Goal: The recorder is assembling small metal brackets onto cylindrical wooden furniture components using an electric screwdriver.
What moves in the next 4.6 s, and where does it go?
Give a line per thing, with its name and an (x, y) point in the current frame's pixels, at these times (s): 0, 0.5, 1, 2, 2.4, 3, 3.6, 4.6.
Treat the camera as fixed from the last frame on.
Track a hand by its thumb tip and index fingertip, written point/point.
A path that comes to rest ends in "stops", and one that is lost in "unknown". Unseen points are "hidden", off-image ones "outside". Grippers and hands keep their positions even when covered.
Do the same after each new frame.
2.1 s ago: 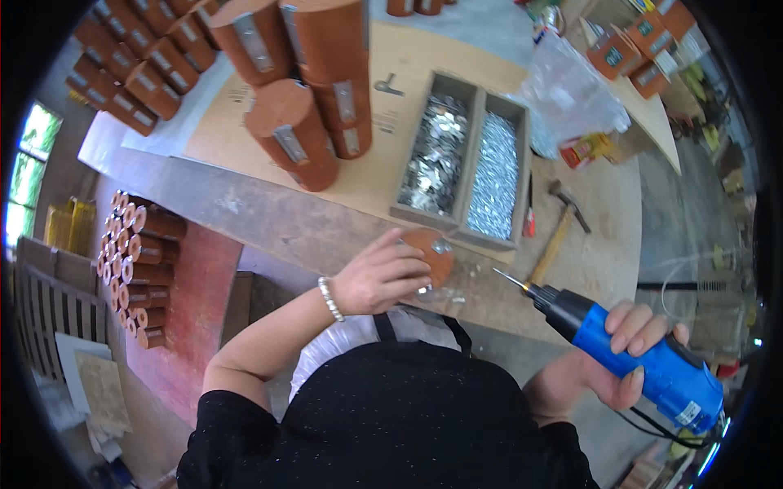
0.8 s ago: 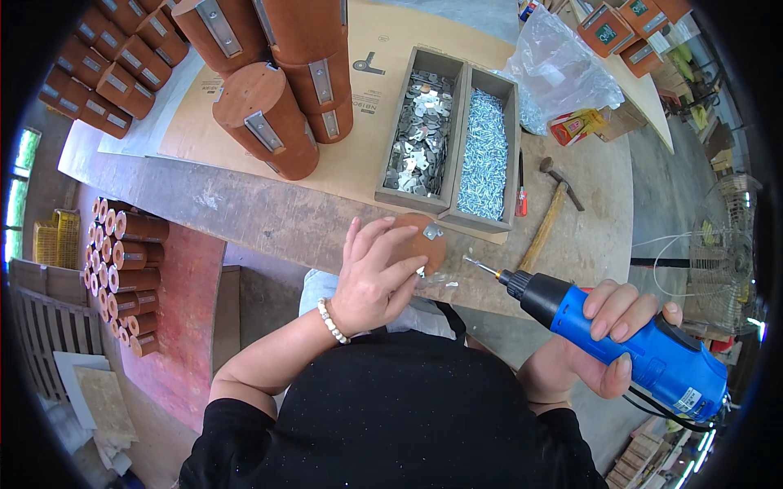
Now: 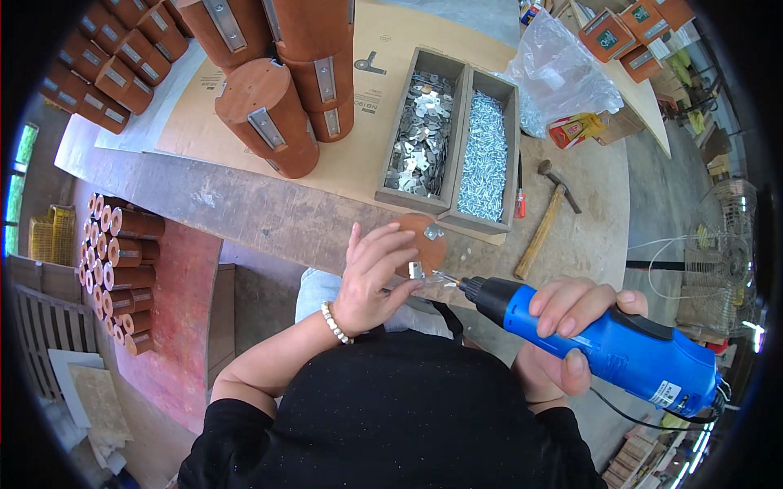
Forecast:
blue electric screwdriver: (593, 342) (586, 344) (576, 342) (554, 354) (551, 352) (538, 352) (528, 334) (540, 287)
right hand: (569, 360)/(650, 286) (533, 354)/(623, 283) (514, 340)/(598, 273) (481, 359)/(559, 283) (482, 346)/(555, 276) (463, 338)/(521, 262) (457, 316)/(513, 240) (459, 283)/(495, 221)

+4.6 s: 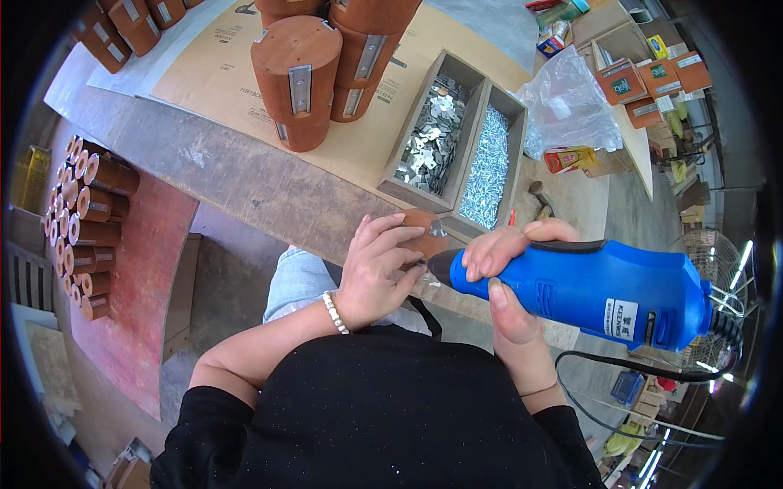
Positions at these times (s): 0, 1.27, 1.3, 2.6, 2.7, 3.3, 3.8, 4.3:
blue electric screwdriver: (581, 286) (550, 260) (550, 260) (560, 258) stops
red-handled manual screwdriver: (513, 218) (513, 218) (513, 218) (518, 265) (513, 264) (490, 264) (471, 263) (476, 257)
right hand: (482, 280)/(525, 227) (545, 257)/(554, 262) (544, 255)/(556, 262) (563, 252)/(548, 255) (558, 258)/(539, 264) (526, 283)/(502, 283) (472, 258)/(473, 269) (478, 292)/(500, 285)

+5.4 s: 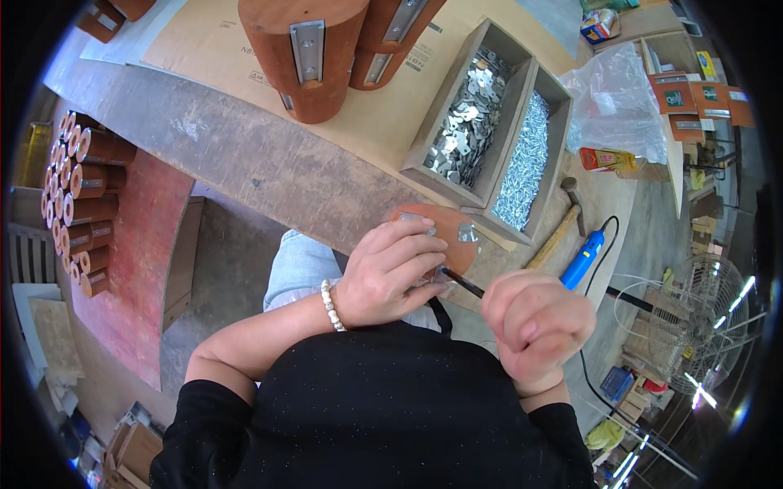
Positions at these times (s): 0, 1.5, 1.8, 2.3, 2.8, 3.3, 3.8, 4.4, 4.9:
red-handled manual screwdriver: (492, 300) (487, 281) (540, 300) (576, 317) (557, 323) (520, 312) (507, 310) (502, 307) (494, 305)
left hand: (433, 285)/(438, 259) (440, 289)/(441, 265) (433, 293)/(443, 252) (432, 277)/(464, 207) (398, 274)/(433, 251) (424, 287)/(439, 264) (423, 289)/(441, 264) stops
right hand: (561, 345)/(527, 326) (590, 354)/(541, 331) (639, 358)/(587, 352) (657, 352)/(615, 359) (642, 352)/(595, 362) (616, 336)/(565, 348) (596, 348)/(546, 351) (549, 317)/(548, 302) (526, 320)/(552, 284)

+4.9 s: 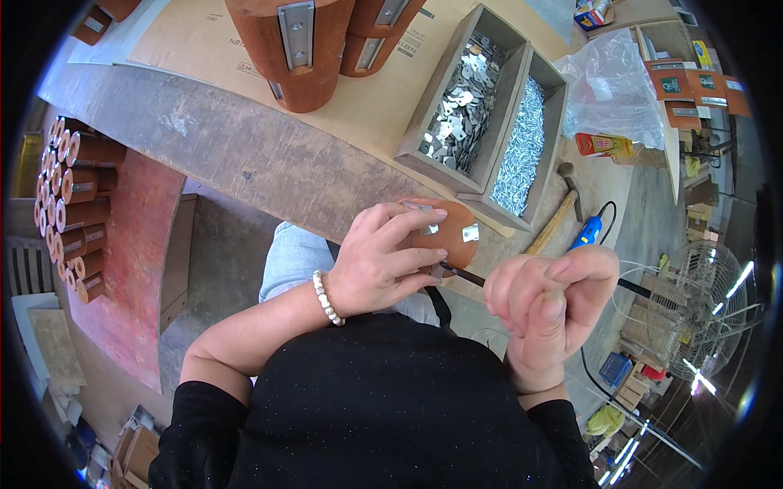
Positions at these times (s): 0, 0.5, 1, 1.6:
red-handled manual screwdriver: (494, 287) (485, 280) (512, 282) (567, 261)
left hand: (421, 281)/(436, 254) (427, 279)/(434, 255) (424, 275)/(435, 255) (411, 268)/(421, 200)
right hand: (527, 302)/(553, 264) (515, 325)/(536, 290) (516, 324)/(511, 299) (627, 249)/(631, 230)

